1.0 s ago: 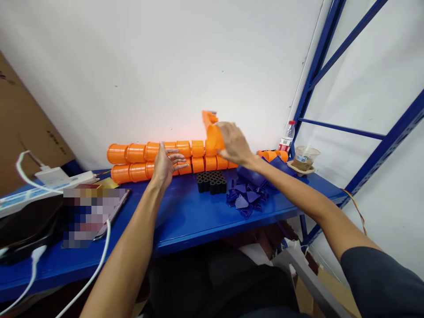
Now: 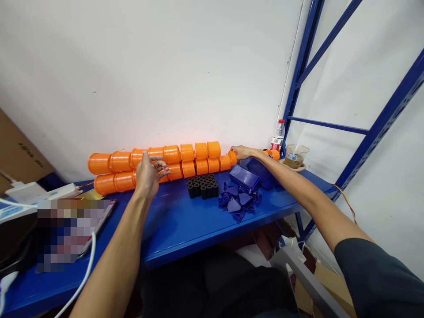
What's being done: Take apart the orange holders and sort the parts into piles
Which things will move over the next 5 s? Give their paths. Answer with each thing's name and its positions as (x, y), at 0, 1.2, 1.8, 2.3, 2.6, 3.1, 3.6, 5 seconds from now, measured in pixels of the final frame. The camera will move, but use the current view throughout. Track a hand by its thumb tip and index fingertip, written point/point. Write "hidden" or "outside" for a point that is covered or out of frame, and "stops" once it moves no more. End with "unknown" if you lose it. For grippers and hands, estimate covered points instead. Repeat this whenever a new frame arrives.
orange tape holder: hidden (259, 149) (178, 166) (174, 177) (177, 183) (160, 180) (168, 182) (175, 184)
small blue plastic cover: hidden hidden (180, 149) (170, 149) (181, 154) (205, 147) (235, 174) hidden
black roller: hidden hidden (171, 150) (164, 152) (174, 156) (159, 150) (168, 154) (180, 156)
left hand: (144, 152)/(160, 157) (145, 149)/(161, 158) (165, 144)/(178, 153) (160, 143)/(170, 158) (170, 146)/(173, 160) (155, 144)/(163, 154) (162, 149)/(168, 155) (169, 146)/(177, 157)
right hand: (236, 164)/(233, 160) (252, 145)/(252, 138) (186, 170)/(178, 170) (174, 157)/(181, 151) (180, 157)/(185, 154) (207, 148)/(208, 150) (237, 175)/(237, 177) (188, 154)/(189, 157)

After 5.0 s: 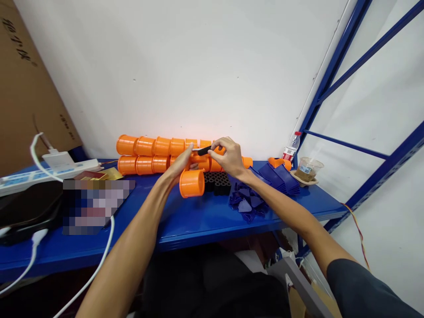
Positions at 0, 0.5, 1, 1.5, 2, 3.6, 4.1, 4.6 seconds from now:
orange tape holder: (193, 177) (182, 163) (183, 164) (184, 164) (192, 167) (242, 149) stops
orange tape holder: (280, 163) (280, 163) (280, 163) (280, 163) (280, 163) (280, 163) (280, 163) (280, 147)
black roller: (204, 151) (212, 178) (211, 180) hidden hidden hidden hidden hidden
left hand: (195, 140)/(199, 152) (165, 133)/(176, 141) (166, 136)/(177, 141) (168, 134)/(177, 143) (180, 136)/(196, 145) (170, 140)/(184, 148) (171, 140)/(185, 148) (172, 135)/(185, 147)
right hand: (211, 150)/(212, 153) (212, 182)/(214, 183) (212, 187)/(214, 187) (212, 186)/(211, 184) (203, 176)/(185, 165) (253, 145)/(250, 137) (276, 161)/(277, 159) (274, 146)/(281, 146)

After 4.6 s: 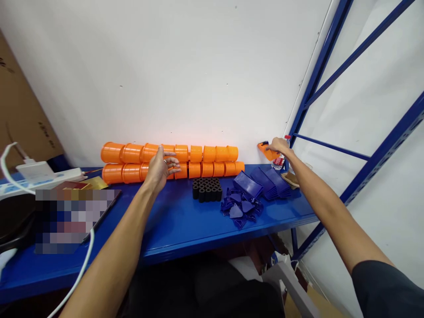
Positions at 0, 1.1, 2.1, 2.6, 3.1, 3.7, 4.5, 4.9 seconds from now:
orange tape holder: (269, 151) (177, 172) (170, 173) (173, 175) (175, 178) (176, 180) (171, 170) (164, 165)
small blue plastic cover: (266, 144) (177, 147) (214, 145) (222, 187) hidden hidden hidden hidden
black roller: hidden (172, 146) (168, 144) (172, 147) (177, 149) (181, 152) (193, 153) (193, 184)
left hand: (160, 141)/(174, 154) (168, 140)/(172, 157) (159, 143)/(173, 149) (166, 141)/(175, 150) (171, 142)/(177, 155) (176, 144)/(179, 158) (148, 139)/(158, 150) (140, 138)/(151, 148)
right hand: (265, 150)/(271, 150) (175, 169)/(180, 168) (217, 145)/(216, 148) (221, 188)/(224, 193) (224, 213)/(228, 221) (208, 167)/(206, 170) (200, 153)/(202, 155) (193, 183)/(195, 183)

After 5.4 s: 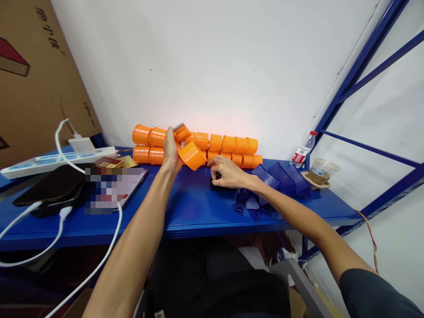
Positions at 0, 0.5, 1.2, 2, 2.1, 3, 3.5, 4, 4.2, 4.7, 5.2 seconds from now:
orange tape holder: (189, 150) (190, 151) (203, 153) (252, 132) (253, 133) (252, 134) (254, 133) (253, 134) stops
left hand: (170, 122)/(176, 133) (171, 121)/(178, 134) (178, 123)/(188, 140) (200, 160)/(216, 163) (204, 159)/(220, 162) unknown
right hand: (214, 181)/(216, 182) (215, 181)/(217, 182) (205, 169)/(211, 156) (247, 140)/(255, 133) (248, 140)/(255, 135) stops

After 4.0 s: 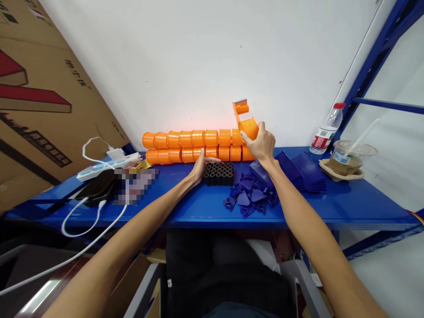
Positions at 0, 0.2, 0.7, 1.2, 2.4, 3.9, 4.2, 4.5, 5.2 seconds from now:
orange tape holder: (247, 123) (247, 123) (245, 125) (245, 126) (240, 168) (166, 191) (115, 249) (128, 315) (125, 317)
left hand: (203, 145)/(220, 162) (205, 144)/(224, 161) (208, 144)/(227, 160) (208, 144)/(227, 161) (206, 145)/(226, 159) (142, 176)/(175, 175) (95, 231)/(118, 224) (133, 271)/(148, 281) (138, 274)/(149, 285)
right hand: (242, 132)/(252, 127) (242, 133)/(252, 127) (241, 133)/(252, 124) (240, 133)/(251, 126) (233, 160)/(244, 165) (158, 212)/(174, 204) (116, 222)/(134, 221) (161, 174)/(155, 167) (151, 166)/(149, 172)

